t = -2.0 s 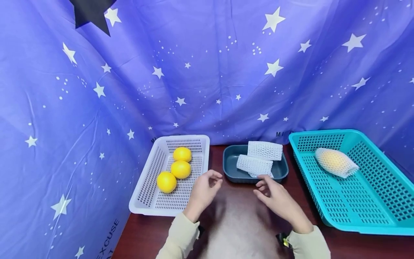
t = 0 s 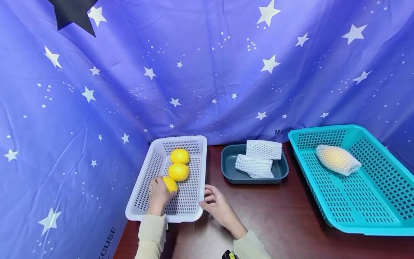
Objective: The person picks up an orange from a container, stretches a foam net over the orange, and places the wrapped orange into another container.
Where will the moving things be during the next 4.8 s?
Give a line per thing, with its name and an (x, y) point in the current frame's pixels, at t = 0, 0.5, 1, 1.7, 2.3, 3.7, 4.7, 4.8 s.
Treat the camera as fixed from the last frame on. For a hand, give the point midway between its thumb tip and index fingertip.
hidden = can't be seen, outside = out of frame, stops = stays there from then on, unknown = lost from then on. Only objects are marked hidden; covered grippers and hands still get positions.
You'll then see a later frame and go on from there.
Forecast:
orange: (168, 186) (171, 188) (173, 189) (176, 182) (187, 182) (212, 193) (232, 198) (236, 198)
left hand: (172, 186) (177, 188) (178, 187) (181, 180) (191, 180) (219, 195) (238, 199) (241, 200)
right hand: (207, 195) (207, 194) (206, 194) (207, 194) (207, 195) (218, 192) (239, 196) (241, 197)

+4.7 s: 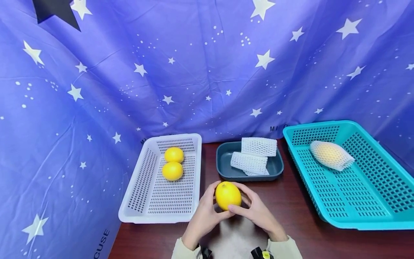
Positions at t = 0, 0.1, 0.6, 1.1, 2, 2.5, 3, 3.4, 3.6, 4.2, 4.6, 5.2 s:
orange: (228, 196) (231, 197) (241, 203) (245, 207) stops
white foam net sleeve: (249, 163) (249, 163) (249, 163) (249, 163) (249, 163) (249, 163) (248, 162) (247, 162) (247, 162) (247, 162) (244, 164) (241, 167)
left hand: (233, 197) (236, 199) (246, 204) (251, 207) stops
right hand: (234, 194) (237, 195) (245, 201) (251, 206) (256, 201) (256, 169) (254, 162) stops

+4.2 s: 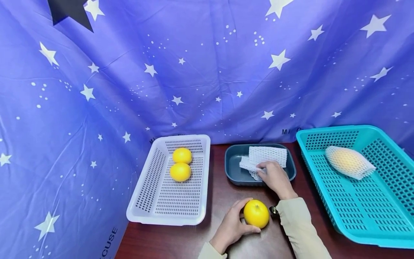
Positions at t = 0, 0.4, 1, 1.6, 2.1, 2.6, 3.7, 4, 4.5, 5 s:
white foam net sleeve: (256, 166) (253, 168) (251, 171) (256, 172) (253, 180) (251, 186) (267, 206) (259, 214) (265, 216) (263, 215)
left hand: (263, 215) (263, 215) (263, 215) (263, 214) (262, 198) (255, 197) (257, 207) (254, 206) (258, 210) (257, 206)
right hand: (263, 170) (262, 171) (264, 170) (273, 173) (271, 183) (268, 192) (265, 197) (265, 195) (266, 200) (265, 201)

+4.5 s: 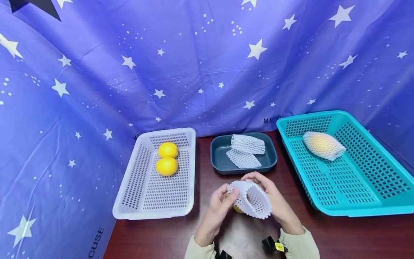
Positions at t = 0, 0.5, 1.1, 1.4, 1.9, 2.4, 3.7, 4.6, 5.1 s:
white foam net sleeve: (250, 199) (247, 199) (240, 198) (242, 197) stops
left hand: (243, 195) (242, 191) (237, 191) (237, 191) (236, 192) (236, 190) (233, 192) (242, 192) (243, 197)
right hand: (250, 184) (249, 186) (249, 182) (251, 185) (254, 186) (257, 187) (258, 193) (254, 188) (250, 196)

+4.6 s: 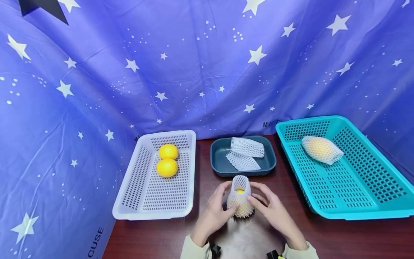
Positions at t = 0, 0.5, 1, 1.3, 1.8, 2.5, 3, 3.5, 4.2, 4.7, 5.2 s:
orange: (241, 204) (241, 203) (240, 204) (240, 204) (240, 200) (245, 195) (247, 195) (251, 194) (268, 183) (280, 177) (292, 172)
white foam net sleeve: (241, 197) (240, 197) (240, 200) (240, 201) (240, 198) (245, 195) (247, 194) (251, 193) (268, 183) (279, 177) (291, 172)
left hand: (241, 195) (242, 199) (242, 204) (242, 205) (243, 202) (244, 197) (244, 191) (248, 191) (264, 182) (274, 177) (286, 174)
right hand: (253, 190) (249, 198) (249, 203) (249, 204) (250, 200) (254, 191) (256, 190) (259, 188) (275, 175) (287, 169) (299, 163)

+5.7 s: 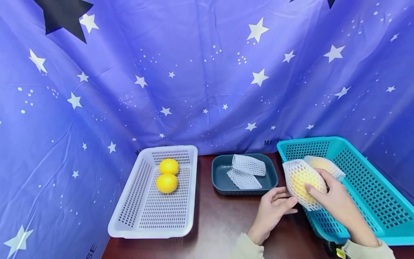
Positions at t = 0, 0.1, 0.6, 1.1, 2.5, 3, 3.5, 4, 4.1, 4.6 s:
orange: (306, 185) (309, 182) (318, 171) (321, 163) (305, 164) (302, 164) (298, 165) stops
white foam net sleeve: (305, 185) (308, 182) (317, 171) (320, 162) (303, 164) (301, 164) (297, 165) stops
left hand: (300, 195) (303, 198) (317, 211) (319, 212) (319, 213) (319, 213) (318, 212) stops
right hand: (314, 177) (317, 174) (326, 164) (329, 155) (314, 159) (310, 161) (305, 163) (308, 165) (309, 164) (308, 157)

